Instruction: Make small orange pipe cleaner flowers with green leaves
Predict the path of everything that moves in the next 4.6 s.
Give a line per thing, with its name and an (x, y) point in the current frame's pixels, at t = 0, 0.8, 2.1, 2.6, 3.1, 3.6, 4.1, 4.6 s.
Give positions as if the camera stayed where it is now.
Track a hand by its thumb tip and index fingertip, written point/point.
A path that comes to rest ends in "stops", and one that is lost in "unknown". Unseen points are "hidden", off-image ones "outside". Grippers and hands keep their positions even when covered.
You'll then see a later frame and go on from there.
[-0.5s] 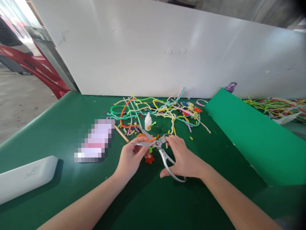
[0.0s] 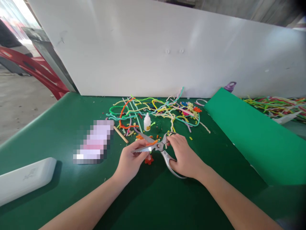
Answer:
silver scissors: (161, 148) (161, 150) (187, 124) (184, 129) stops
orange pipe cleaner flower with green stem: (146, 146) (148, 145) (151, 146) (152, 147) (148, 143) (143, 139) (147, 140) (149, 143)
left hand: (148, 151)/(151, 146) (152, 150)/(150, 153) (150, 147)/(151, 141) (153, 149)/(152, 144) (148, 145)/(148, 143) (143, 141)/(142, 139) (145, 143)/(145, 139) (145, 145)/(146, 142)
right hand: (170, 156)/(167, 148) (161, 160)/(168, 153) (189, 133)/(193, 134) (169, 143)/(161, 138) (153, 145)/(149, 143) (146, 141)/(145, 141) (151, 142)/(151, 143) (153, 143)/(153, 144)

